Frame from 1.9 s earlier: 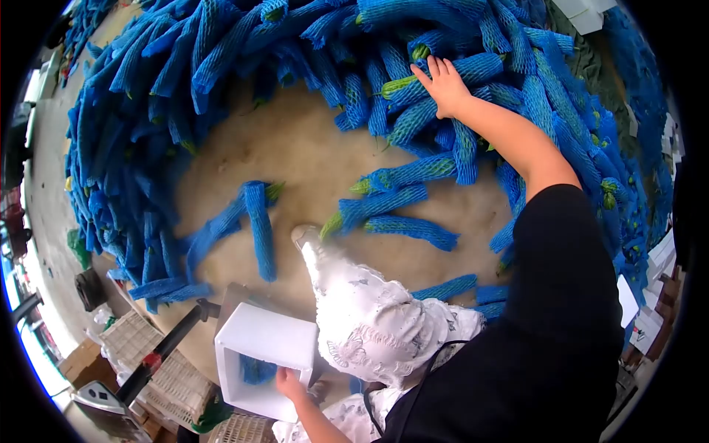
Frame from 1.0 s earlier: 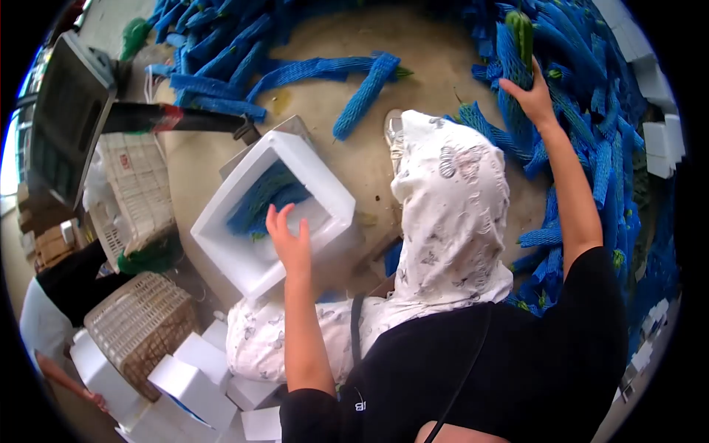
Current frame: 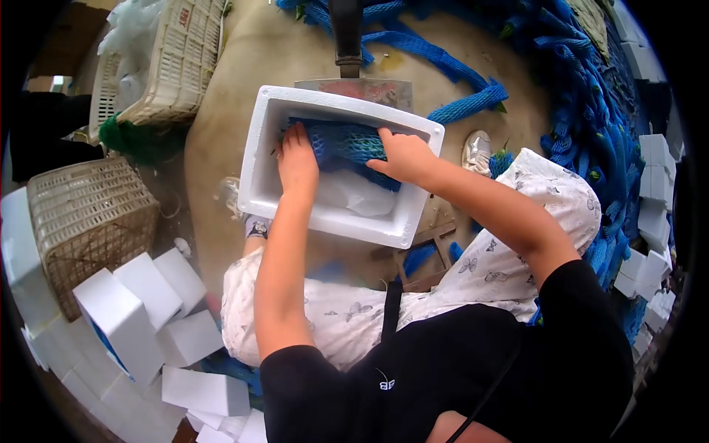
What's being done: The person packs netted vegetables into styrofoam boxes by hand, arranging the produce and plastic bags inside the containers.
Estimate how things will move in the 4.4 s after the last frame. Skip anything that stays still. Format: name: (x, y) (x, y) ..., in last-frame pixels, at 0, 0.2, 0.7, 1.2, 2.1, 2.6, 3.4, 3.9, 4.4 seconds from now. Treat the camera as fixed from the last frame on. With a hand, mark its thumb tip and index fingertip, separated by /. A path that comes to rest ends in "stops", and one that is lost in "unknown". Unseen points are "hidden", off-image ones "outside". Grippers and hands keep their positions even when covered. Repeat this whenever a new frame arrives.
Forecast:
green gourd in blue net: (346, 145) (345, 145) (344, 144) (344, 138) (360, 136) (360, 136) (360, 136) hidden hidden
green gourd in blue net: (480, 193) (480, 193) (480, 193) (480, 193) (480, 193) (513, 101) (344, 163) (366, 165) (351, 153)
left hand: (300, 148)/(298, 124) (263, 148)/(252, 129) (274, 164)/(253, 154) (283, 160)/(262, 150) (388, 180)/(378, 171) (348, 156)/(348, 141) (334, 180)/(349, 145) (390, 194)/(403, 184) (374, 198)/(394, 184)
right hand: (371, 163)/(385, 138) (374, 167)/(387, 143) (368, 178)/(377, 141) (375, 170)/(378, 132) (508, 194)/(528, 181) (527, 140)/(543, 114) (363, 191)/(354, 164) (558, 155)/(562, 142) (539, 205)/(547, 195)

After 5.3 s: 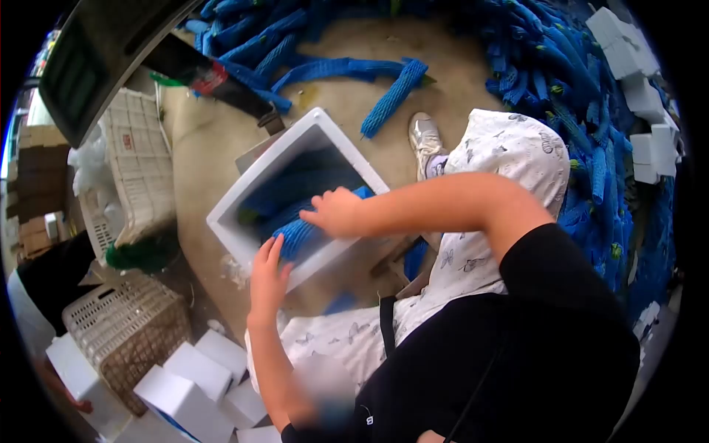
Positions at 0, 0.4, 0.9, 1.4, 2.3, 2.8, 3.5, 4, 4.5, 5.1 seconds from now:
green gourd in blue net: (316, 225) (346, 136) (326, 199) (288, 229) stops
green gourd in blue net: hidden hidden hidden hidden (313, 26) (308, 77) (299, 49) (258, 214) (278, 265) (268, 264)
empty blue foam net sleeve: hidden hidden hidden hidden (284, 48) (329, 56) (359, 93) (346, 209) stops
left hand: (284, 260)/(274, 234) (301, 232)/(272, 202) (335, 212)/(310, 174) (344, 227)/(318, 213) (343, 214)/(320, 210) (344, 214)/(318, 206) (319, 201)/(296, 171) (248, 272)/(232, 257) (263, 282)/(251, 275) (269, 266)/(239, 262)
right hand: (329, 225)/(304, 217) (386, 137)/(355, 122) (445, 89)/(436, 69) (281, 58)/(276, 56) (351, 38)/(339, 20) (330, 78)/(319, 69) (332, 78)/(318, 54) (273, 234)/(269, 205) (311, 256)/(292, 240) (282, 268)/(248, 276)

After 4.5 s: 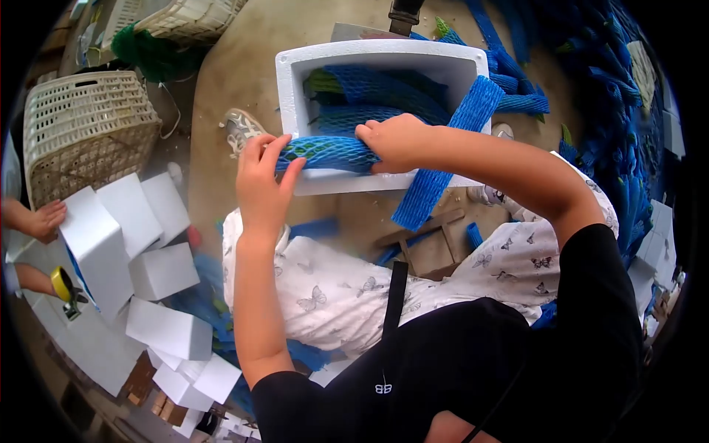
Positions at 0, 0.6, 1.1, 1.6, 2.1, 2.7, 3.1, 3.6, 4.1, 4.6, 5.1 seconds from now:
green gourd in blue net: (332, 154) (318, 145) (338, 159) (378, 155) (401, 159) (401, 159) (401, 159) (401, 159) (401, 159) hidden hidden
empty blue foam net sleeve: (448, 153) (448, 153) (448, 153) (448, 153) (586, 163) (514, 107) stops
green-tipped gourd in blue net: (473, 57) (473, 57) (473, 57) (473, 57) (473, 57) (473, 57) (537, 56) (339, 65) (396, 124) (398, 104) (397, 105)
green gourd in blue net: (518, 103) (518, 103) (518, 103) (518, 103) (518, 103) (478, 89) (545, 89) (592, 77) (388, 77) (388, 70) (388, 70)
green-tipped gourd in blue net: (521, 82) (521, 82) (521, 82) (521, 82) (521, 82) (521, 82) (521, 82) (521, 82) (521, 82) (521, 82) (530, 55)
left hand: (303, 161)/(295, 143) (308, 147)/(276, 120) (304, 154)/(277, 113) (360, 165)/(354, 160) (437, 149)/(448, 112) (394, 117)/(370, 85) (399, 112)/(398, 80) (414, 109)/(349, 21) (375, 132)/(389, 98) (419, 117)/(430, 79) (417, 118)/(425, 82)
right hand: (368, 170)/(356, 139) (330, 160)/(288, 142) (342, 168)/(326, 157) (401, 168)/(400, 163) (569, 149)/(564, 143) (497, 112)/(498, 98) (533, 131)/(533, 110) (575, 114)/(572, 84) (429, 87)/(411, 64) (468, 98)/(461, 80) (525, 82)/(541, 70)

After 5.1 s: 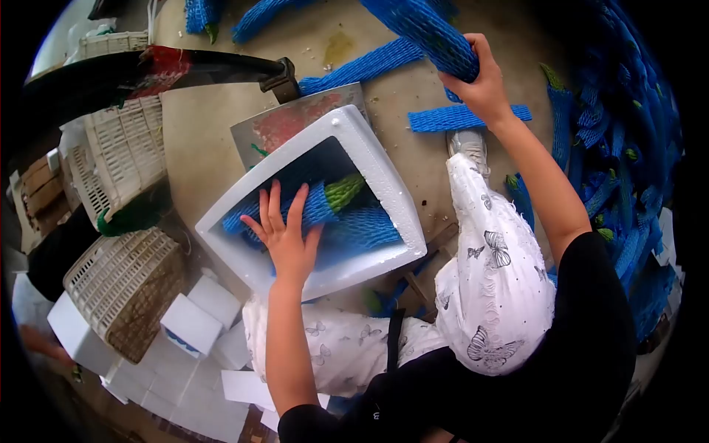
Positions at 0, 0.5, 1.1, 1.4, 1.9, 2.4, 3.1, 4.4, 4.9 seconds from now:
green-tipped gourd in blue net: (305, 206) (291, 213) stops
green-tipped gourd in blue net: (427, 31) (313, 246) (323, 257) (315, 252) (274, 281) (274, 281) (274, 281) hidden hidden
green gourd in blue net: outside outside outside (381, 109) (299, 294) (283, 322) (309, 283) (323, 258) (311, 241)
left hand: (318, 224)/(303, 190) (318, 259)/(286, 228) (318, 265)/(326, 241) (319, 271)/(311, 240) (219, 327)/(204, 316) (213, 339)/(200, 333) (324, 298)/(303, 284) (333, 243)/(333, 223) (329, 247)/(333, 225)
right hand: (435, 81)/(453, 44) (330, 265)/(305, 255) (432, 31)/(436, 22) (497, 202)/(520, 122) (354, 288)/(311, 277) (345, 382)/(312, 380) (312, 263)/(319, 239) (501, 239)/(502, 225) (375, 229)/(379, 226)

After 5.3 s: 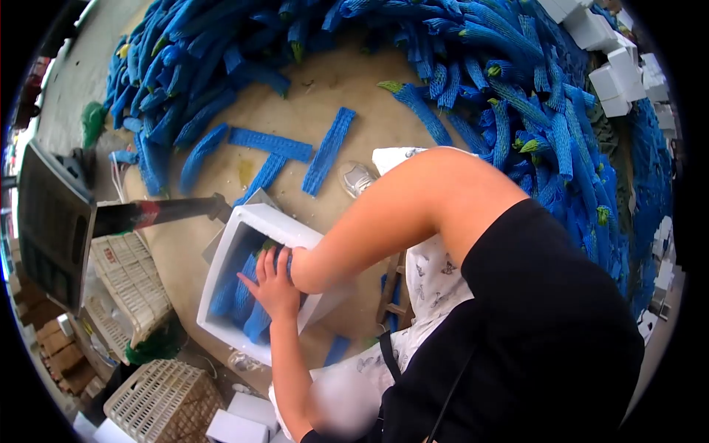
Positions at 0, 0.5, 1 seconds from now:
green gourd in blue net: (264, 310) (271, 291) (271, 290)
green-tipped gourd in blue net: hidden (446, 159) (436, 170)
right hand: (317, 269)/(311, 269) (436, 126)/(441, 117) (434, 175)/(433, 159)

